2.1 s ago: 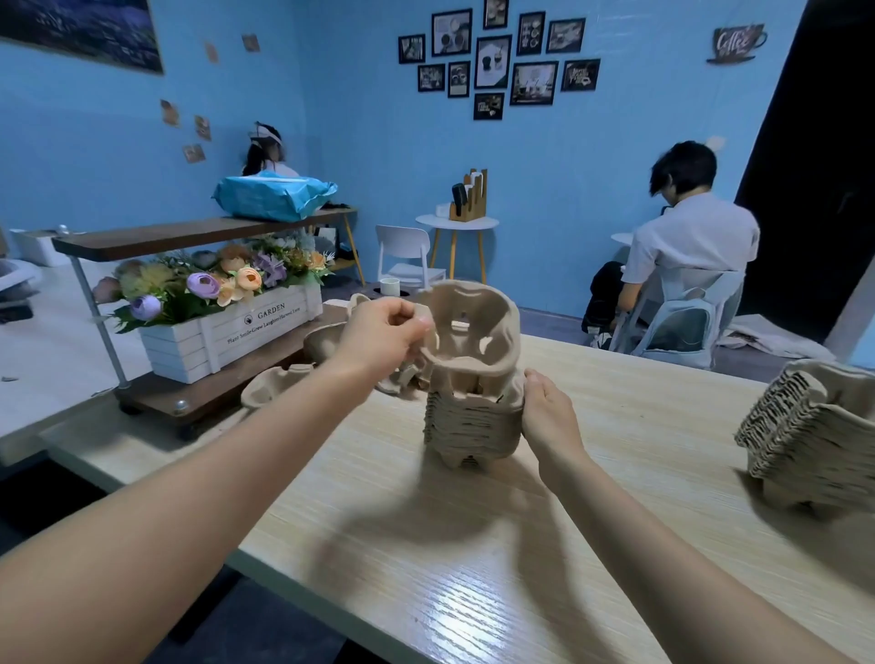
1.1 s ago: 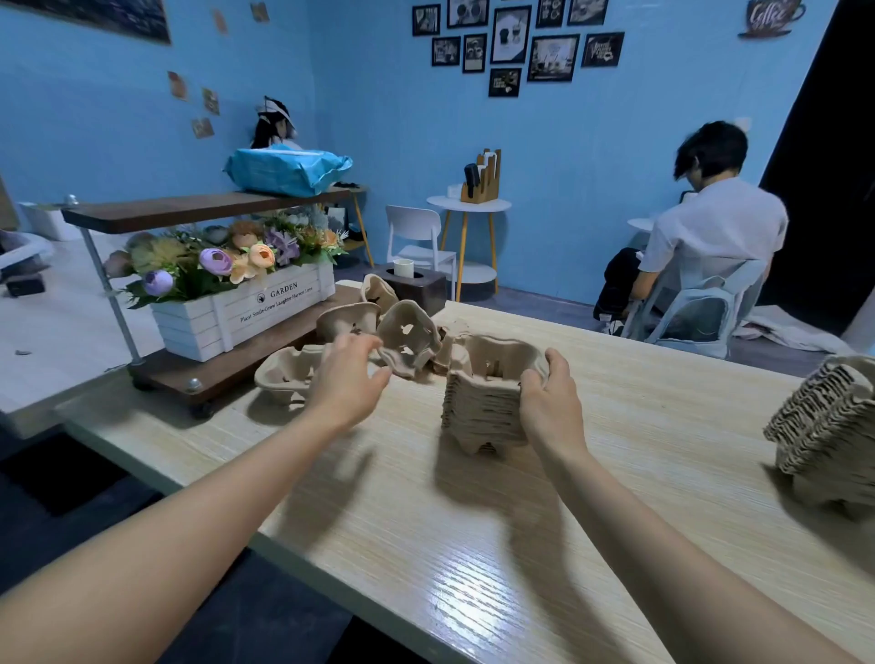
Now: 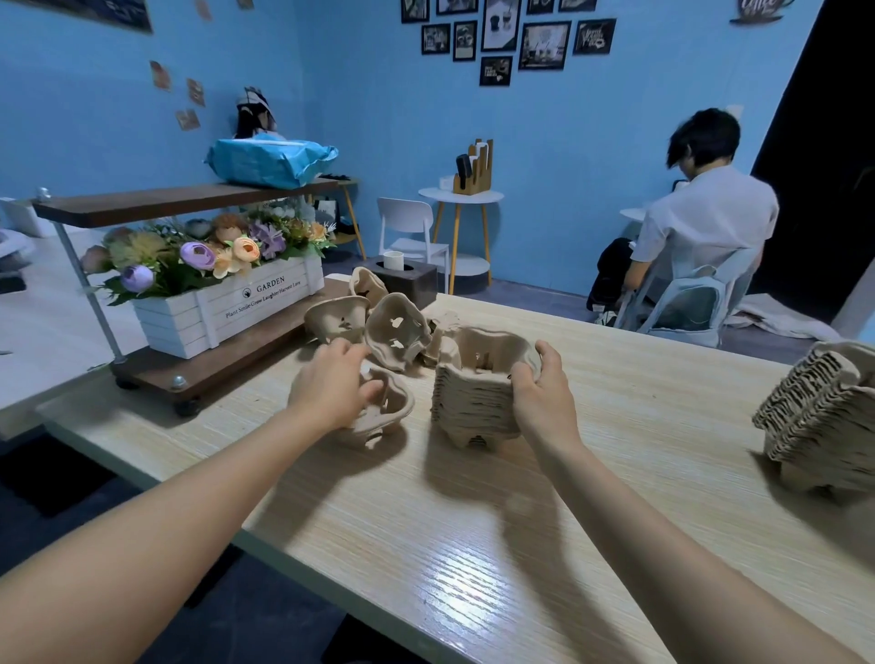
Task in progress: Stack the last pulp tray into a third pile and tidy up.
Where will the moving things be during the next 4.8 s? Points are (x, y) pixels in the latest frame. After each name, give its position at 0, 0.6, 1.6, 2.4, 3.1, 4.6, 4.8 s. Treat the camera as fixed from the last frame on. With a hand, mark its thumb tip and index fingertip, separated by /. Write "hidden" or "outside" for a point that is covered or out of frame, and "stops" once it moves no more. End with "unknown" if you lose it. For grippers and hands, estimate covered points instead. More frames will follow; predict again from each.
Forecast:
stack of pulp trays: (481, 386) (481, 388) (484, 388) (554, 364) (543, 360) stops
single pulp tray: (376, 407) (401, 289) (495, 351) hidden hidden hidden hidden
single pulp tray: (398, 330) (398, 330) (398, 330) (398, 330) (405, 317) (432, 362) (442, 301)
left hand: (381, 377)/(368, 349) (361, 283)/(372, 291) (453, 340)/(450, 324) (516, 350)/(518, 327) (427, 339)/(403, 323) (402, 368)/(400, 377) (412, 313)/(409, 310)
right hand: (521, 362)/(538, 335) (523, 356)/(537, 334) (531, 359)/(532, 342) (593, 348)/(576, 350) (589, 345)/(576, 340) (585, 337)/(571, 353) (584, 336)/(571, 351)

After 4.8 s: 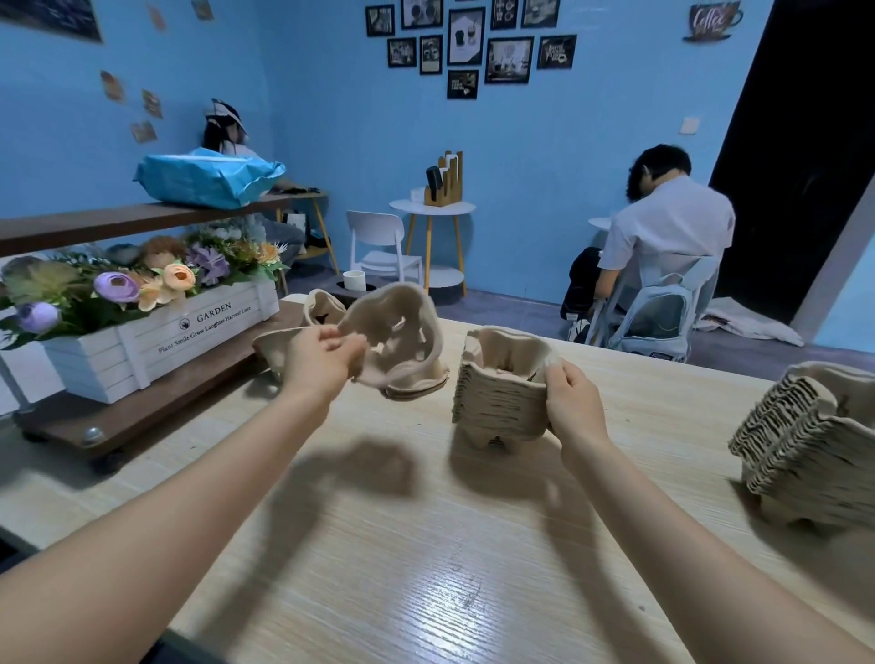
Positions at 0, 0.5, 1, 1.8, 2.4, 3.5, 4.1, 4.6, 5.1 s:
single pulp tray: (391, 335) (514, 334) (509, 349) hidden hidden hidden hidden hidden hidden
single pulp tray: (421, 383) (421, 383) (421, 383) (418, 373) (384, 359) (414, 443) (460, 314) (547, 338) (527, 347)
left hand: (364, 345)/(360, 342) (485, 312)/(466, 299) (459, 322)/(458, 328) (421, 377)/(395, 366) (369, 348)/(370, 354) (419, 381)/(405, 376) (396, 274)/(402, 290) (468, 323)/(466, 313) (456, 335)/(469, 336)
right hand: (551, 363)/(537, 381) (554, 362)/(528, 365) (523, 358)/(550, 333) (530, 361)/(556, 332) (529, 362)/(555, 335) (532, 364)/(548, 350) (540, 363)/(540, 356) (568, 358)/(541, 360) (544, 360)/(532, 357)

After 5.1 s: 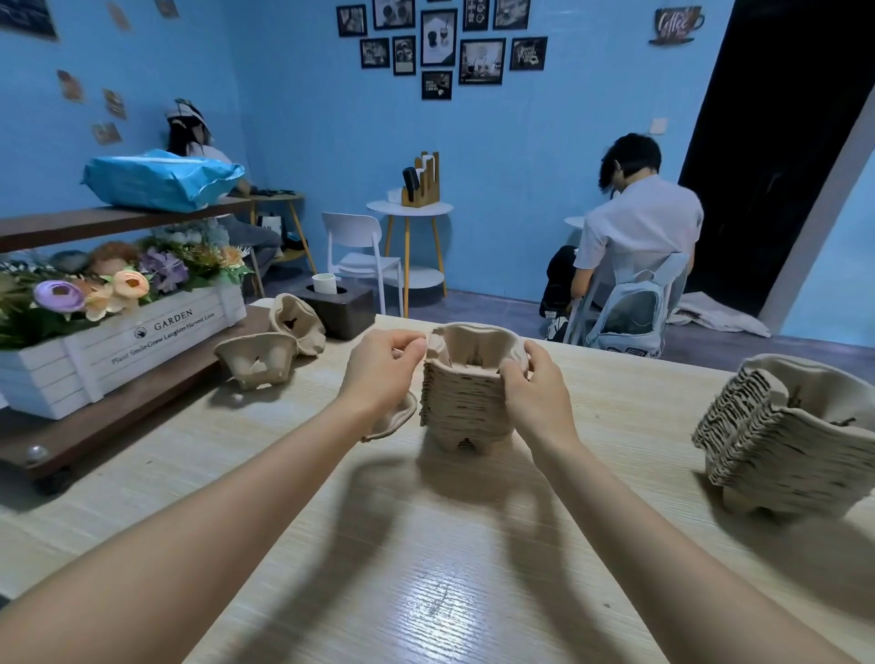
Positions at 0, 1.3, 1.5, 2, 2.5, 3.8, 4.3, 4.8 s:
single pulp tray: (395, 416) (368, 399) (386, 415) (393, 418) (352, 433) (462, 310) (476, 342) (474, 345)
left hand: (421, 336)/(435, 337) (373, 376)/(373, 386) (382, 391)/(391, 398) (422, 408)/(386, 373) (332, 396)/(321, 418) (431, 294)/(432, 293) (437, 327)/(429, 328) (445, 330)/(440, 320)
right hand: (510, 359)/(499, 356) (510, 359)/(523, 336) (509, 359)/(524, 337) (509, 360)/(524, 337) (511, 360)/(525, 336) (520, 353)/(517, 335) (534, 353)/(506, 347) (516, 351)/(507, 332)

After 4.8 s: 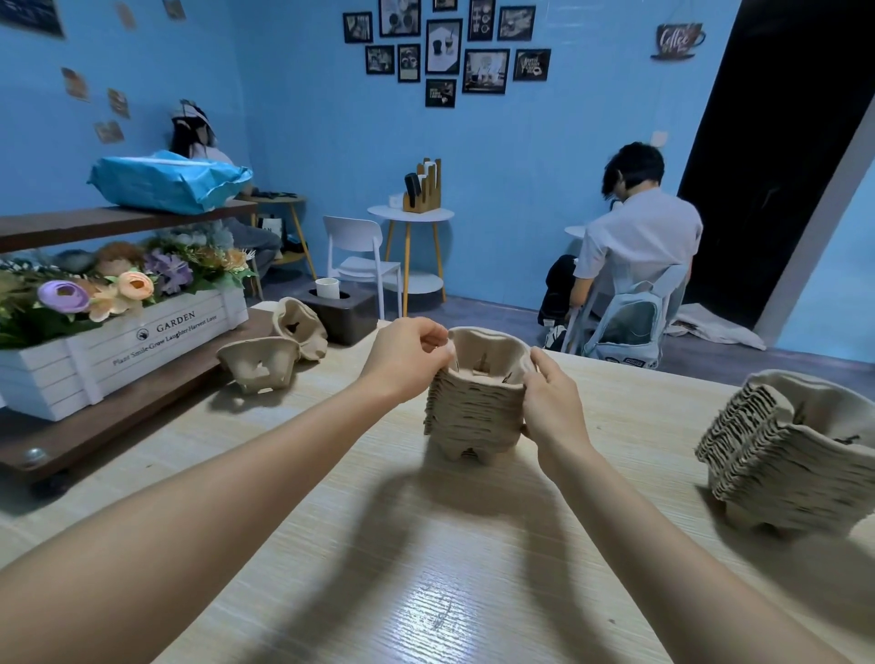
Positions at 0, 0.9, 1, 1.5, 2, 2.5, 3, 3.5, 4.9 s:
stack of pulp trays: (477, 398) (424, 383) (427, 384) (429, 384) (429, 383) (427, 386) (429, 390) (426, 385) (432, 383)
single pulp tray: (258, 363) (265, 357) (266, 358) (309, 401) (316, 411) (349, 302) (433, 333) (425, 344) hidden
single pulp tray: (299, 327) (299, 327) (299, 327) (299, 327) (299, 327) (299, 327) (299, 327) (299, 327) (324, 350)
left hand: (451, 339)/(446, 329) (274, 352)/(266, 325) (267, 359)/(260, 328) (321, 413)/(314, 407) (306, 390)/(296, 377) (313, 284)/(316, 297) (399, 329)/(397, 331) (397, 341)/(385, 338) (284, 334)/(295, 341)
right hand: (522, 361)/(512, 342) (475, 351)/(468, 344) (483, 354)/(473, 349) (481, 360)/(471, 357) (481, 359)/(470, 359) (476, 355)/(466, 357) (494, 363)/(471, 367) (476, 345)/(464, 348) (477, 352)/(476, 332)

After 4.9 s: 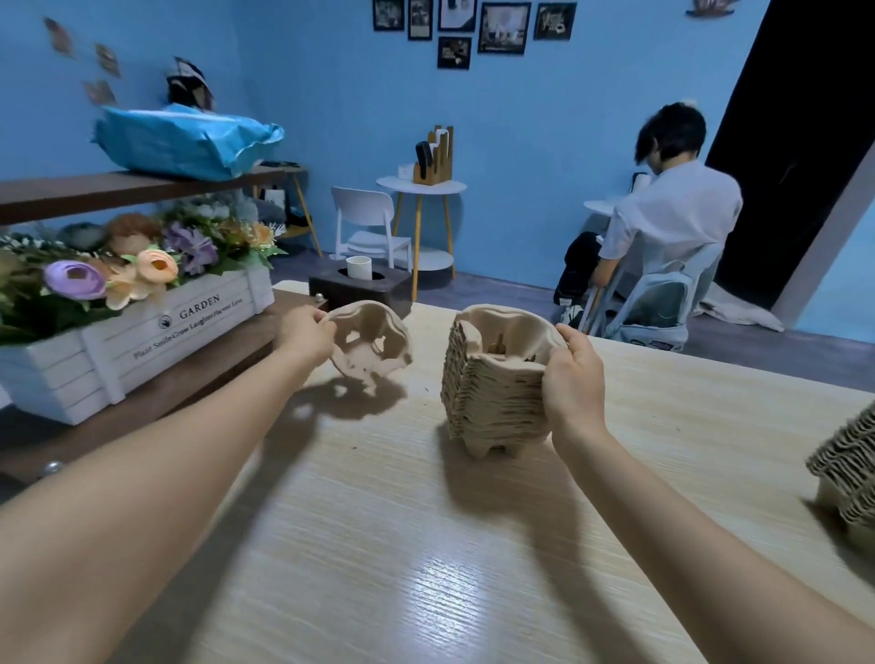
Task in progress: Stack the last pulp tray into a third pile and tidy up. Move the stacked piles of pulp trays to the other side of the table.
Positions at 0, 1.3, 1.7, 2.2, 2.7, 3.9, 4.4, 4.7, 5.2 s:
stack of pulp trays: (499, 381) (501, 380) (499, 396) (509, 383) (507, 381) (356, 315) (342, 305) (343, 304) (342, 298)
single pulp tray: (368, 340) (369, 376) (522, 291) (532, 329) hidden hidden hidden hidden hidden
left hand: (324, 321)/(335, 329) (310, 376)/(321, 371) (457, 250)/(468, 234) (467, 295)/(469, 310) (442, 322)/(442, 311) (327, 365)/(332, 319) (313, 345)/(317, 303) (314, 338)/(301, 301) (449, 420)/(438, 386)
right hand: (557, 348)/(549, 323) (564, 342)/(541, 360) (558, 348)/(533, 358) (585, 335)/(569, 317) (563, 370)/(551, 355) (369, 363)/(373, 334) (350, 346)/(360, 311) (353, 351)/(374, 321) (533, 438)/(542, 404)

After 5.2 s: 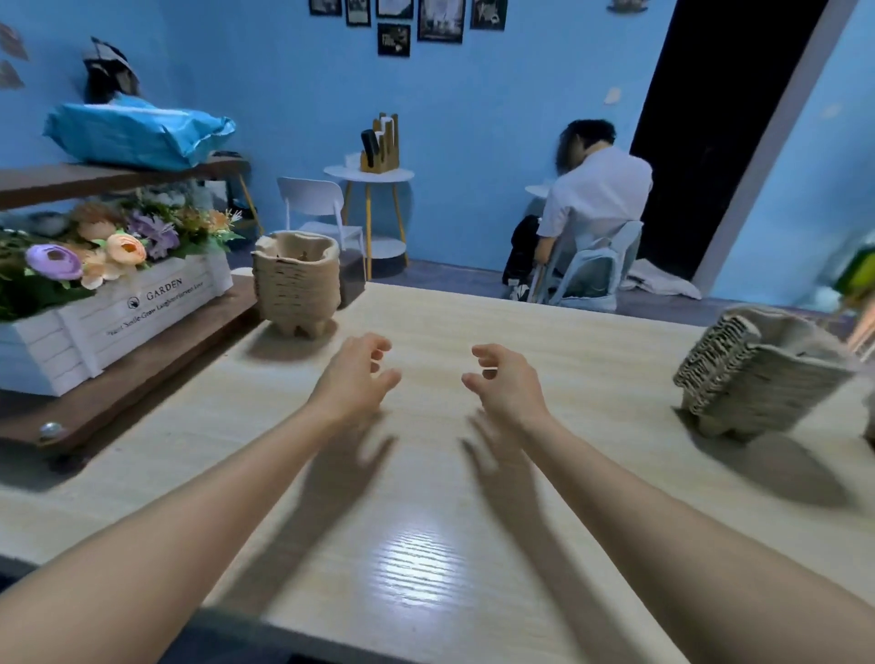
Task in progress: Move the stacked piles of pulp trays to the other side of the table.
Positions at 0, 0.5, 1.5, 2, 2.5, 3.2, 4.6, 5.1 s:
stack of pulp trays: (760, 372) (760, 372) (768, 377) (618, 348) (348, 330) (241, 318) (271, 334) hidden
left hand: (399, 365)/(389, 341) (615, 435)/(602, 401) (735, 421)/(707, 354) (578, 397)/(568, 328) (329, 387)/(325, 319) (228, 371)/(227, 315) (599, 437)/(589, 404) (852, 472)/(830, 437)
right hand: (467, 373)/(474, 349) (731, 461)/(733, 432) (744, 433)/(757, 398) (604, 403)/(613, 370) (376, 388)/(382, 361) (274, 366)/(301, 345) (699, 459)/(709, 423) outside

